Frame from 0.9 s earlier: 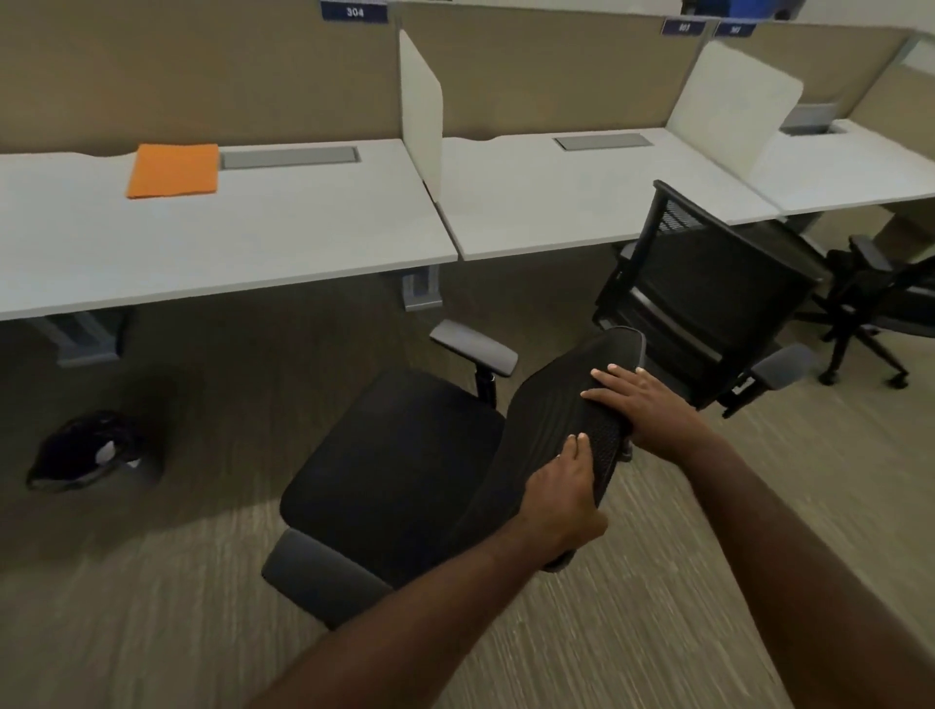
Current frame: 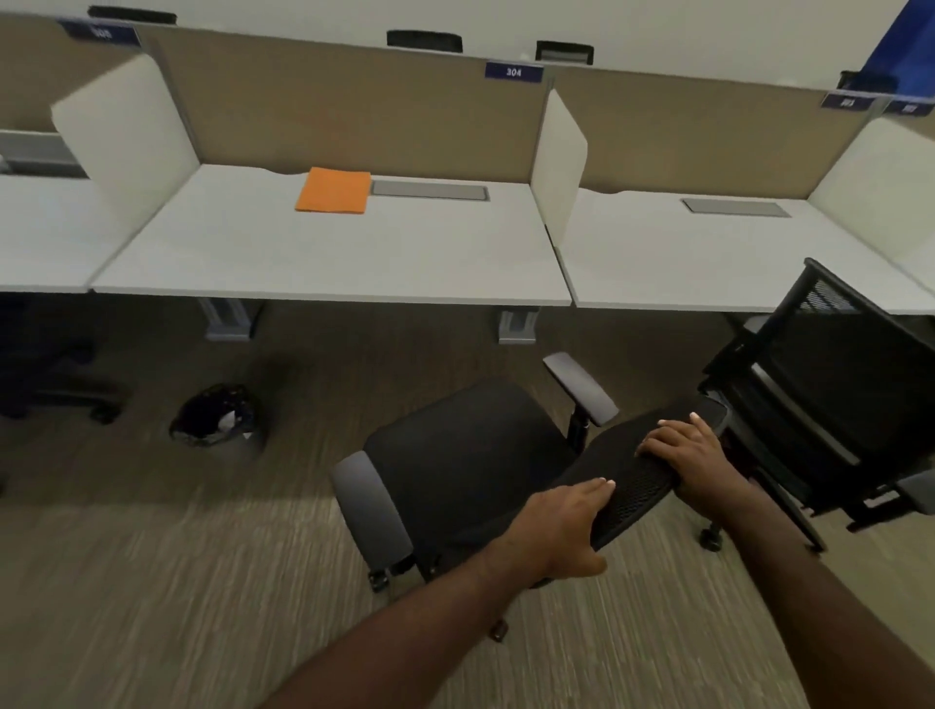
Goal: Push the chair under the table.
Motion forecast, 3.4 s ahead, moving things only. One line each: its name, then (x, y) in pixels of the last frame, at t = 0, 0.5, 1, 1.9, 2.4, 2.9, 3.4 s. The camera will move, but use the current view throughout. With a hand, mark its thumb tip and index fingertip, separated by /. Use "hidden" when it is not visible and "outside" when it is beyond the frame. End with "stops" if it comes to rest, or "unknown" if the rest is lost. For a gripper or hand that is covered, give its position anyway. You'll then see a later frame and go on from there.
black office chair with gray armrests: (504, 482) (461, 445) (416, 440) (352, 373) (353, 333) (353, 316) (347, 320)
left hand: (604, 554)/(610, 472) (509, 503)/(511, 438) (390, 442)/(372, 388) (306, 339)/(276, 291) (300, 308)/(276, 266) (300, 288)/(279, 246) (300, 294)/(278, 250)
right hand: (664, 478)/(632, 452) (592, 444)/(565, 422) (473, 435)/(459, 419) (408, 346)/(439, 302) (391, 315)/(421, 274) (385, 292)/(417, 251) (387, 298)/(408, 264)

